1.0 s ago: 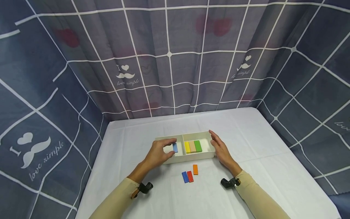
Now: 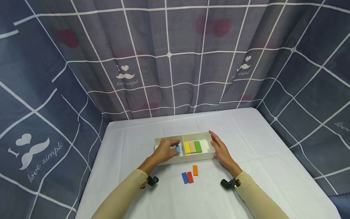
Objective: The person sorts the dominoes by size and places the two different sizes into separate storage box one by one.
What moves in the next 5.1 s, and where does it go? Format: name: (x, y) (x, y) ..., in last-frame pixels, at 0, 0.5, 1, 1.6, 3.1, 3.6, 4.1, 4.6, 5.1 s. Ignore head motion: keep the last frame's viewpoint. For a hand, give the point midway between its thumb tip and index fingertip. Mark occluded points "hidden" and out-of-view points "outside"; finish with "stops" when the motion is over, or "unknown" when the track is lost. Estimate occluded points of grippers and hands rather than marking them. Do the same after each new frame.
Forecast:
left hand: (178, 148) (179, 148) (180, 148) (180, 146) (183, 168) (183, 177) stops

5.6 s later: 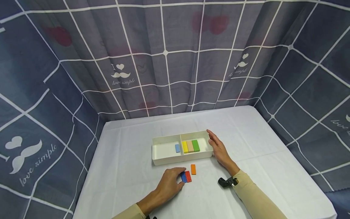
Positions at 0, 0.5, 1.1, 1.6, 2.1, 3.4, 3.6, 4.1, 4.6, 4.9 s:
dark blue domino: (184, 177) (183, 176) (180, 171) (176, 161) (172, 151) stops
left hand: (184, 178) (184, 177) (180, 172) (176, 162) (172, 151) (173, 147) (173, 147) (173, 147) (174, 148) (175, 146)

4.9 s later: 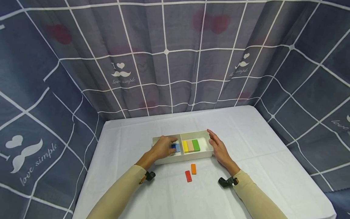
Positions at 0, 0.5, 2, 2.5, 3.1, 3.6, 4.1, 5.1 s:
left hand: (176, 146) (179, 146) (189, 164) (190, 172) (190, 178) stops

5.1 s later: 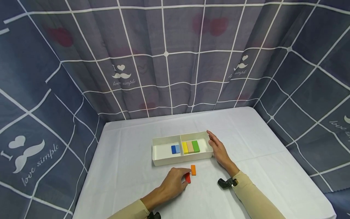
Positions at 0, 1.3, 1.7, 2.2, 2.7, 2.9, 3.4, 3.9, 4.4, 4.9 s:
red domino: (188, 178) (182, 164) (179, 159) (171, 151) stops
left hand: (188, 179) (183, 165) (178, 160) (171, 152) stops

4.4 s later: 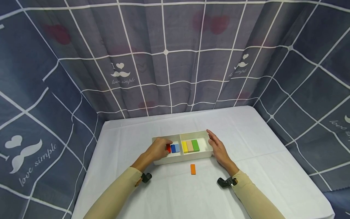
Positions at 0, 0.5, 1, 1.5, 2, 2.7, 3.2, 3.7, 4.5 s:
left hand: (169, 149) (169, 149) (169, 148) (172, 146) (181, 148) (191, 160) (195, 167) (195, 171) (195, 171)

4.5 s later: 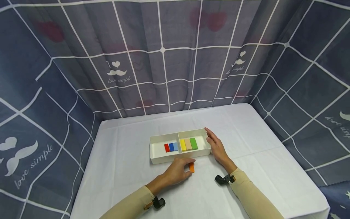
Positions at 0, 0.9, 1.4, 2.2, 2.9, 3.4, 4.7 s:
orange domino: (191, 167) (191, 168) (191, 169) (189, 162) (177, 149) (170, 147) (163, 148)
left hand: (193, 169) (193, 170) (193, 169) (190, 162) (178, 151) (170, 148) (163, 147)

